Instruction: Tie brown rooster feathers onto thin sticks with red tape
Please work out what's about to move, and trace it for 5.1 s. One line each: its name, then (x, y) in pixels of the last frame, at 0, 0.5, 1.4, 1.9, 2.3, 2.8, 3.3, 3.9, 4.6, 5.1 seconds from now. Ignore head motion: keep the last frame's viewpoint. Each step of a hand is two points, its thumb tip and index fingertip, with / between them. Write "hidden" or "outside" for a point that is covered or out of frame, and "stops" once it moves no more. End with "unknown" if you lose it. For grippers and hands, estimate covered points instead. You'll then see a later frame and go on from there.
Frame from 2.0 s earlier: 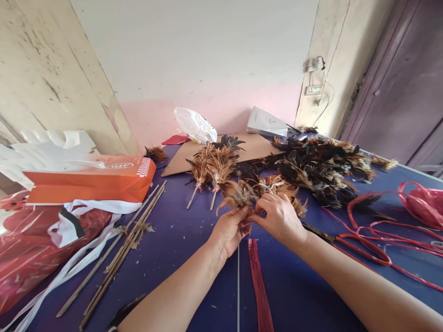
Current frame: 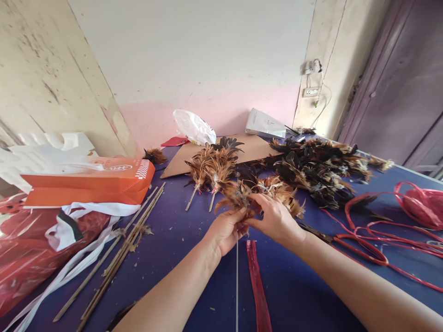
brown feather bunch on a thin stick: (239, 197) (245, 197) (248, 195) (222, 190) (224, 191) (233, 192) (233, 191) (235, 192) (257, 181) (257, 186)
left hand: (246, 208)/(248, 211) (252, 212)/(256, 214) (255, 216)/(257, 220) (236, 202)/(237, 201) (238, 204)/(239, 202) (242, 205)/(245, 206) (243, 206)/(245, 206) (245, 206)/(247, 207) (270, 188)/(273, 189) (268, 192)/(270, 192)
right hand: (248, 219)/(249, 199) (249, 218)/(256, 208) (253, 211)/(256, 210) (281, 183)/(281, 183) (293, 194)/(292, 197) (286, 198)/(277, 196) (289, 195)/(282, 194) (282, 200)/(276, 201) (288, 198)/(281, 199) (288, 195)/(283, 195)

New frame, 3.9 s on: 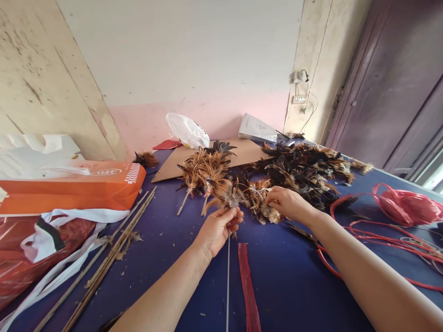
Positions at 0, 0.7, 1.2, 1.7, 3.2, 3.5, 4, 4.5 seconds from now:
brown feather bunch on a thin stick: (226, 196) (248, 185) (249, 189) (250, 188) (228, 181) (214, 180) (229, 188) (237, 194)
left hand: (236, 210)/(238, 210) (260, 192)/(263, 192) (259, 195)/(261, 195) (263, 197)/(264, 197) (237, 191)/(241, 191) (228, 194)/(230, 191) (239, 201)/(242, 198) (244, 207)/(246, 207)
right hand: (272, 202)/(267, 204) (278, 201)/(272, 202) (278, 198)/(274, 198) (272, 200)/(267, 198) (258, 201)/(247, 199) (249, 202)/(243, 194) (242, 214)/(248, 220) (247, 203)/(245, 207)

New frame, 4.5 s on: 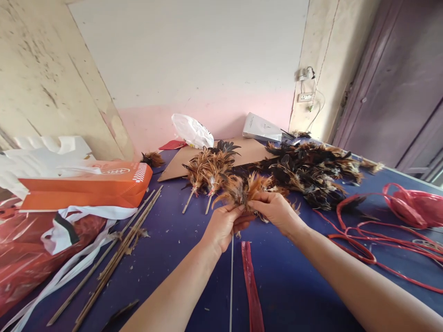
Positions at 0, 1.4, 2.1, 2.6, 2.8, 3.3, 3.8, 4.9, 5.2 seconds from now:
left hand: (247, 205)/(250, 206) (251, 208)/(255, 213) (247, 205)/(250, 209) (243, 203)/(247, 204) (244, 205)/(249, 205) (246, 207)/(249, 208) (249, 207)/(250, 212) (251, 210)/(256, 212) (251, 210)/(253, 216)
right hand: (250, 202)/(249, 205) (251, 203)/(251, 207) (246, 204)/(248, 207) (255, 193)/(253, 200) (251, 200)/(248, 204) (248, 204)/(246, 207) (252, 199)/(250, 201) (251, 204)/(254, 208) (251, 205)/(253, 209)

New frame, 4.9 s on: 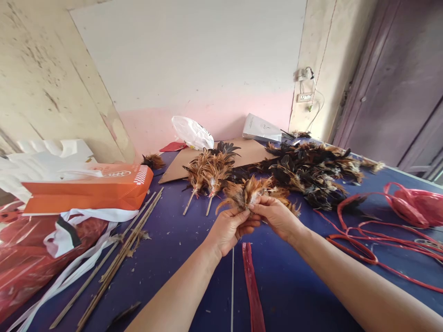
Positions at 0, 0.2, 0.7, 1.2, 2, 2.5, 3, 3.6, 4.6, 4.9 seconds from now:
brown feather bunch on a thin stick: (244, 196) (245, 195) (251, 200) (250, 198) (232, 190) (234, 193) (236, 193) (230, 191) (231, 191) (240, 198)
wide red tape strip: (252, 288) (252, 288) (252, 288) (252, 288) (252, 288) (259, 293) (253, 296) (253, 296) (258, 296) (257, 275)
left hand: (251, 211)/(256, 213) (251, 211)/(253, 217) (253, 217)/(254, 228) (254, 215)/(256, 226) (240, 202)/(243, 205) (242, 205)/(246, 207) (245, 206)/(249, 206) (240, 203)/(242, 206) (239, 204)/(241, 206) (247, 211)/(249, 213)
right hand: (251, 206)/(254, 210) (251, 206)/(253, 210) (272, 180)/(267, 183) (248, 211)/(249, 214) (248, 251)/(260, 253) (247, 215)/(257, 221) (246, 207)/(256, 216) (251, 239)/(261, 244) (249, 244)/(250, 247) (255, 220)/(257, 224)

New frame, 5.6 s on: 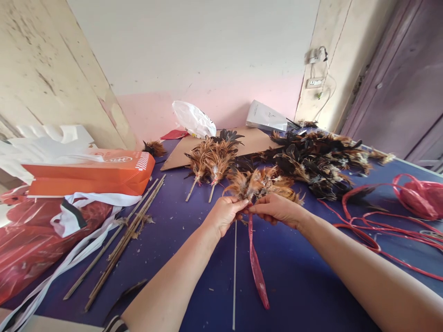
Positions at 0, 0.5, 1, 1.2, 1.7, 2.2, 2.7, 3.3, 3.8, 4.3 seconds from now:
wide red tape strip: (255, 260) (266, 253) (271, 245) (271, 245) (260, 254) (258, 252) (268, 246) (259, 251) (258, 253) (255, 256)
right hand: (251, 209)/(260, 215) (250, 213)/(251, 216) (255, 214)/(252, 218) (256, 212)/(252, 216) (247, 209)/(251, 214) (248, 209)/(249, 214) (252, 210)/(254, 209) (254, 207)/(256, 207) (252, 208)/(254, 210) (253, 210)/(254, 213)

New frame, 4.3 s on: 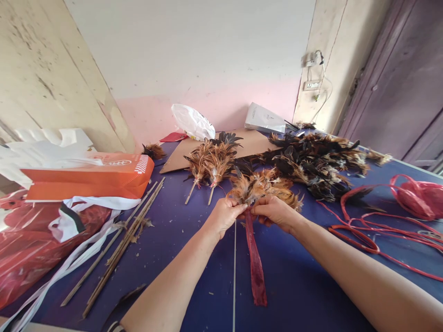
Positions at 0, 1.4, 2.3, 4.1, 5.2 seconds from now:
brown feather bunch on a thin stick: (246, 191) hidden (247, 190) (271, 194) (269, 186)
wide red tape strip: (255, 258) (262, 288) stops
thin red tape strand: hidden (300, 159) (266, 178) hidden hidden
right hand: (252, 212)/(254, 215) (318, 161)/(326, 162) (270, 175)/(274, 181) (261, 196)/(261, 200) (260, 192)/(264, 198)

